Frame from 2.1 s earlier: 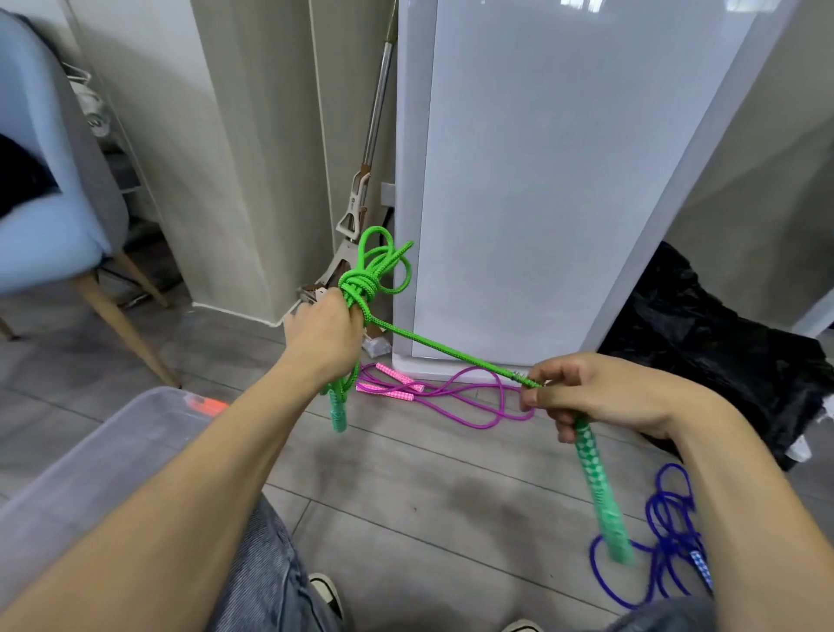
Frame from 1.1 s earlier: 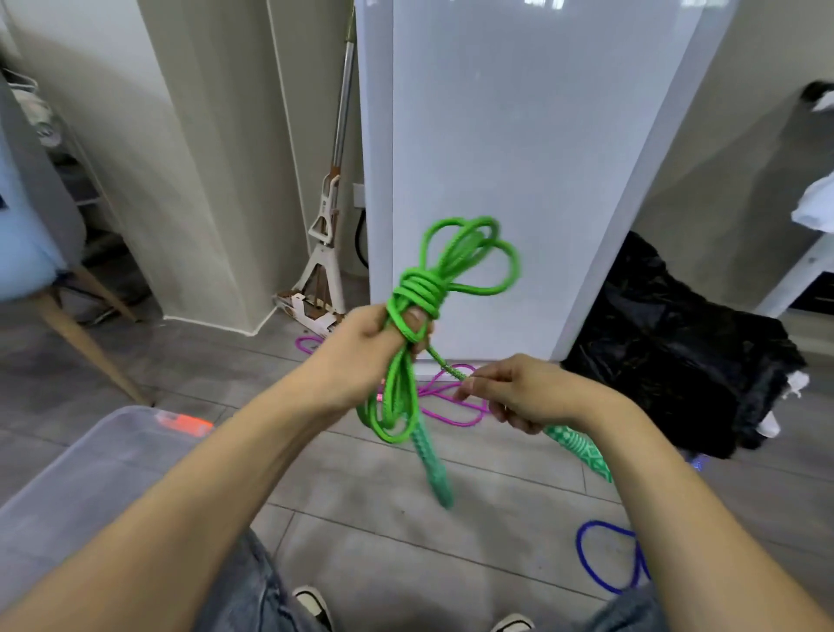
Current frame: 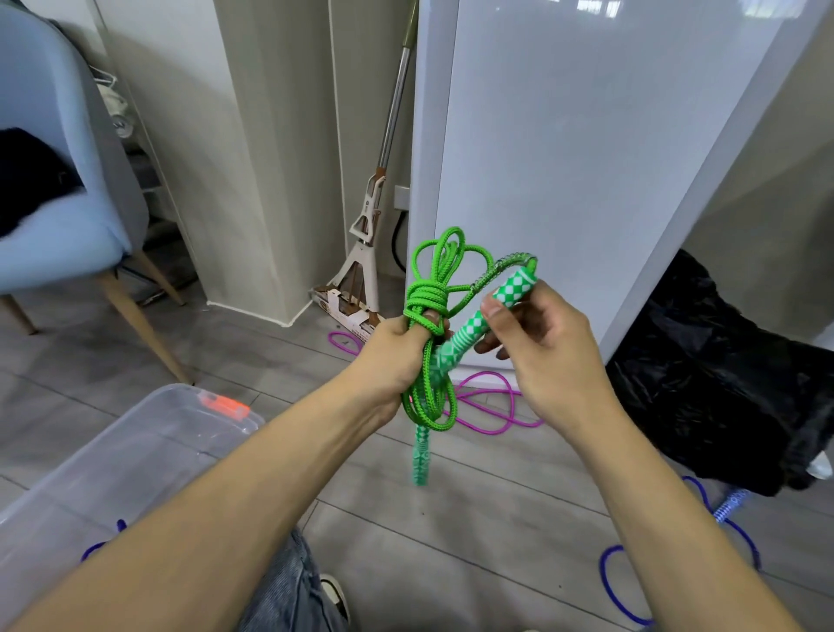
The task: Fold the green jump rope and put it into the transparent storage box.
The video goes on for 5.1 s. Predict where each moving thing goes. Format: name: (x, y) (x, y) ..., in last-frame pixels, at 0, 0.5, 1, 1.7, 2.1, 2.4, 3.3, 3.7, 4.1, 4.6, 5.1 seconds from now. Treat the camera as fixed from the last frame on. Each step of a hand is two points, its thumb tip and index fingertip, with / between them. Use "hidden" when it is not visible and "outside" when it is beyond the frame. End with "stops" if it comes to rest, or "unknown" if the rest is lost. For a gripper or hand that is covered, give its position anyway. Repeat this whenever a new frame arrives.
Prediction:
green jump rope: (427, 313) (401, 294) (424, 302) (380, 286) (414, 315) (453, 324) (428, 333) (466, 374) (461, 369) (420, 354) (381, 348)
left hand: (439, 316)/(452, 329) (411, 292)/(428, 305) (430, 301)/(447, 320) (387, 282)/(415, 289) (409, 317)/(437, 344) (423, 353)/(427, 407) (449, 337)/(438, 349) (476, 359)/(485, 365) (491, 387)/(499, 363) (408, 382)/(409, 358) (352, 353)/(361, 333)
right hand: (483, 301)/(488, 312) (454, 333)/(467, 351) (476, 314)/(477, 321) (392, 388)/(398, 371) (464, 346)/(462, 344) (479, 341)/(481, 338) (543, 333)/(554, 330) (500, 327)/(497, 312) (487, 312)/(474, 300) (446, 387)/(452, 293) (403, 380)/(410, 353)

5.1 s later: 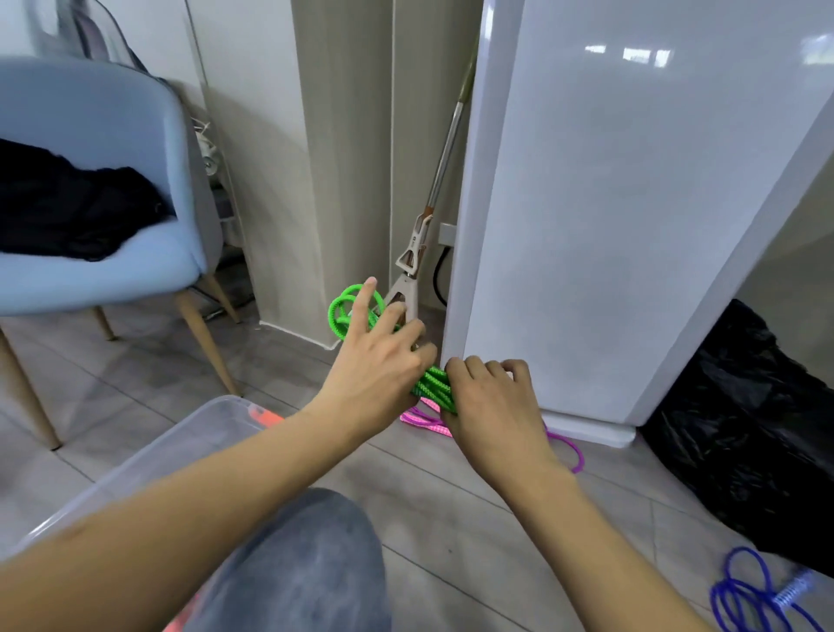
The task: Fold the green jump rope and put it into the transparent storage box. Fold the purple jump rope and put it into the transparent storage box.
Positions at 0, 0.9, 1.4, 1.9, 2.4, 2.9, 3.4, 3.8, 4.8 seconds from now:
green jump rope: (425, 375) (253, 405) (237, 411) (217, 466) (217, 511) (221, 495) stops
purple jump rope with pink handles: (430, 421) (430, 421) (430, 421) (430, 421) (430, 421) (430, 421) (430, 421) (430, 421) (454, 441)
blue jump rope: (163, 531) (163, 531) (186, 539) (198, 548) (191, 555) (188, 537) stops
left hand: (398, 378)/(407, 360) (174, 467)/(185, 431) (262, 512)/(275, 494) (207, 540)/(203, 522) (195, 552)/(197, 526) (206, 506)/(205, 485) (298, 437)/(302, 417) (378, 440)/(384, 419) (404, 476)/(410, 460)
right hand: (443, 408)/(452, 383) (274, 441)/(288, 432) (247, 444)/(257, 436) (244, 479)/(252, 465) (228, 550)/(237, 509) (231, 478)/(225, 451) (324, 430)/(323, 400) (412, 437)/(415, 413) (435, 467)/(435, 450)

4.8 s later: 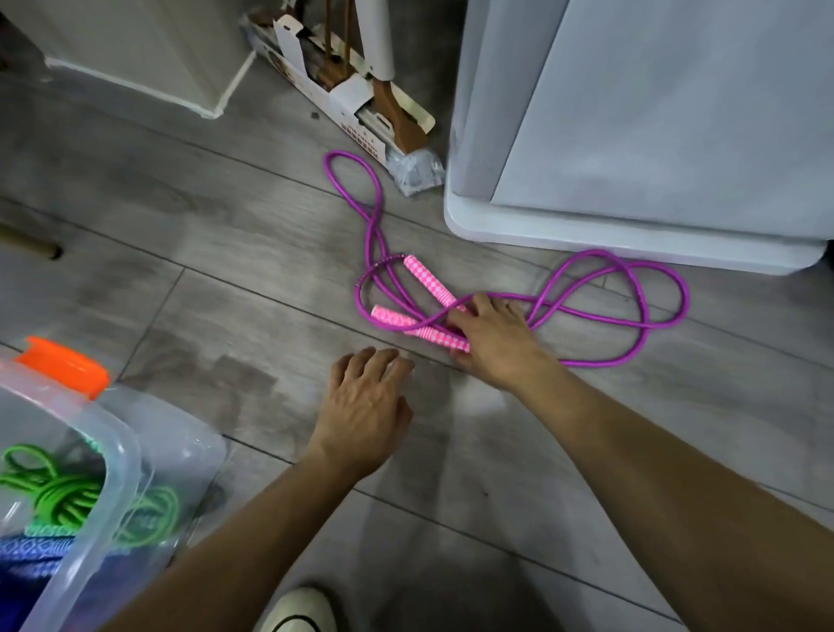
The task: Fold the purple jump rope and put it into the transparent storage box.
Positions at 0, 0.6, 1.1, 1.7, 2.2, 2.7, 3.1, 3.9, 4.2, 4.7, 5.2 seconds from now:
purple jump rope with pink handles: (489, 310) (450, 396) (451, 403) (467, 502) outside outside outside outside outside (676, 631) outside
left hand: (401, 406)/(407, 368) (349, 446)/(353, 396) (364, 521)/(371, 471) (421, 628)/outside unknown
right hand: (455, 362)/(451, 325) (486, 474)/(466, 451) (500, 452)/(489, 449) outside unknown

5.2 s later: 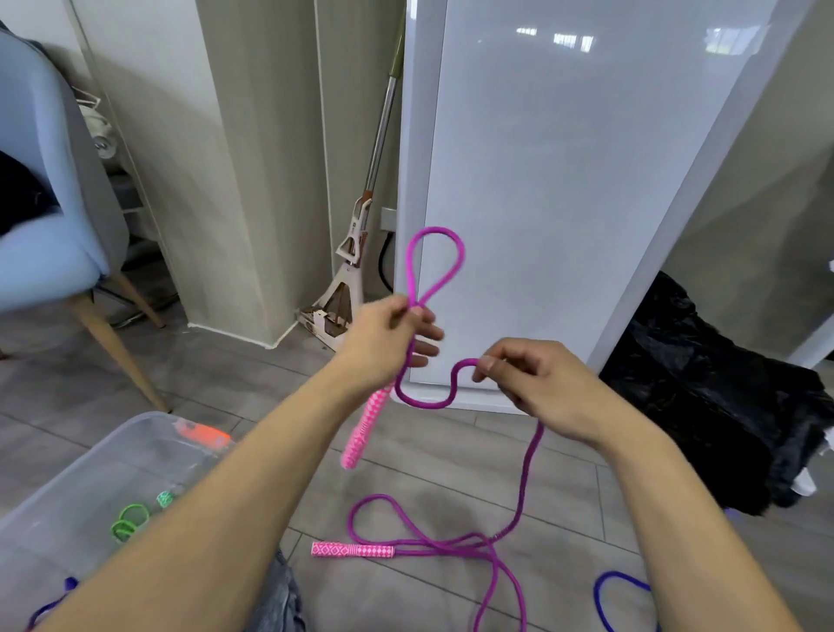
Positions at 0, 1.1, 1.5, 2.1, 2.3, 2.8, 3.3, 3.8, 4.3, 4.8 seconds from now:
purple jump rope with pink handles: (437, 407) (432, 426) (417, 395) (404, 358) (442, 382) (451, 380) (405, 346) (352, 336) (454, 371) (394, 325)
left hand: (418, 311)/(431, 324) (443, 346)/(453, 367) (379, 293)/(397, 306) (375, 307)/(393, 311) (432, 326)/(453, 339) (455, 331)/(474, 343) (375, 296)/(395, 299) (306, 283)/(323, 283) (455, 335)/(467, 352) (388, 278)/(403, 293)
right hand: (481, 359)/(477, 381) (473, 350)/(476, 381) (493, 367)/(491, 397) (536, 324)/(524, 349) (489, 326)/(481, 350) (460, 341)/(448, 356) (460, 375)/(478, 410) (544, 394)/(551, 419) (482, 349)/(477, 372) (508, 448)/(503, 458)

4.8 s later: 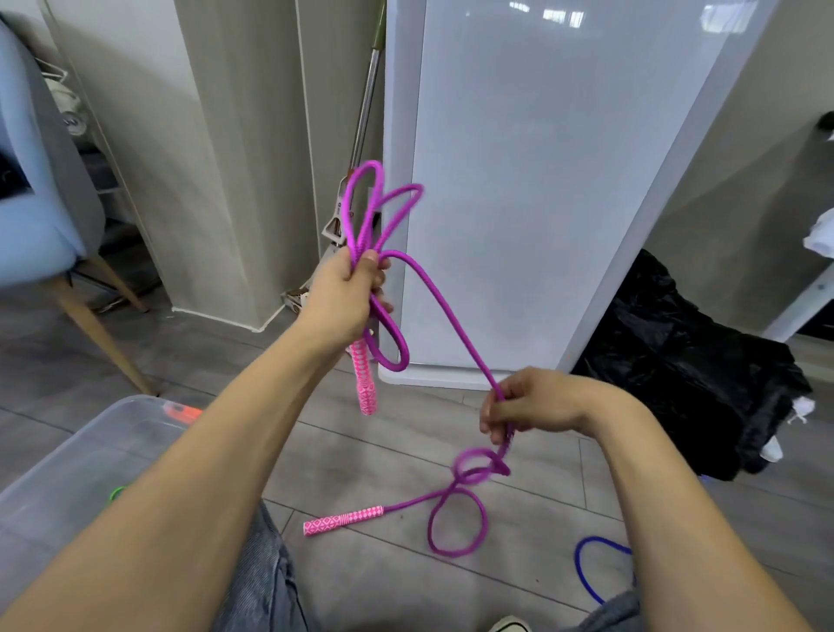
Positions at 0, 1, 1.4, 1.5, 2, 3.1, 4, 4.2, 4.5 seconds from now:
purple jump rope with pink handles: (378, 300) (311, 294) (405, 337) (408, 343) (421, 346) (431, 328) (426, 317) (374, 287) (312, 282)
left hand: (371, 253)/(386, 268) (267, 259)/(287, 263) (411, 290)/(424, 302) (421, 292)/(433, 306) (448, 318)/(455, 344) (430, 298)/(442, 316) (420, 293)/(436, 309) (360, 269)/(379, 275) (296, 261)/(312, 260)
right hand: (490, 418)/(486, 428) (589, 384)/(588, 396) (470, 337)/(458, 309) (449, 339)/(439, 321) (486, 318)/(476, 330) (489, 308)/(477, 324) (448, 340)/(446, 356) (461, 355)/(460, 383) (499, 388)/(501, 419)

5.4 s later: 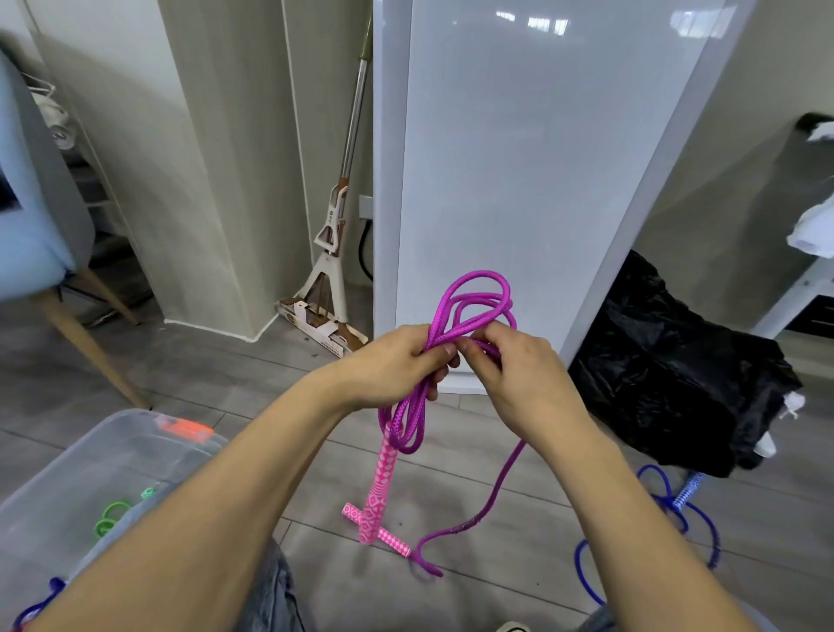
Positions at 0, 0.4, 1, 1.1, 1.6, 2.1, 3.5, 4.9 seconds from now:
purple jump rope with pink handles: (440, 358) (353, 299) (420, 325) (438, 333) (442, 338) (335, 300) (368, 286) (487, 409)
left hand: (453, 338)/(451, 360) (344, 274)/(361, 284) (425, 307)/(437, 328) (441, 317)/(451, 339) (449, 326)/(456, 350) (324, 277)/(340, 282) (371, 271)/(379, 289) (471, 410)/(481, 413)
right hand: (463, 334)/(466, 351) (497, 325)/(497, 358) (479, 323)/(466, 343) (463, 327)/(455, 351) (455, 339)/(452, 365) (447, 387)/(455, 428) (480, 327)/(486, 364) (509, 308)/(515, 305)

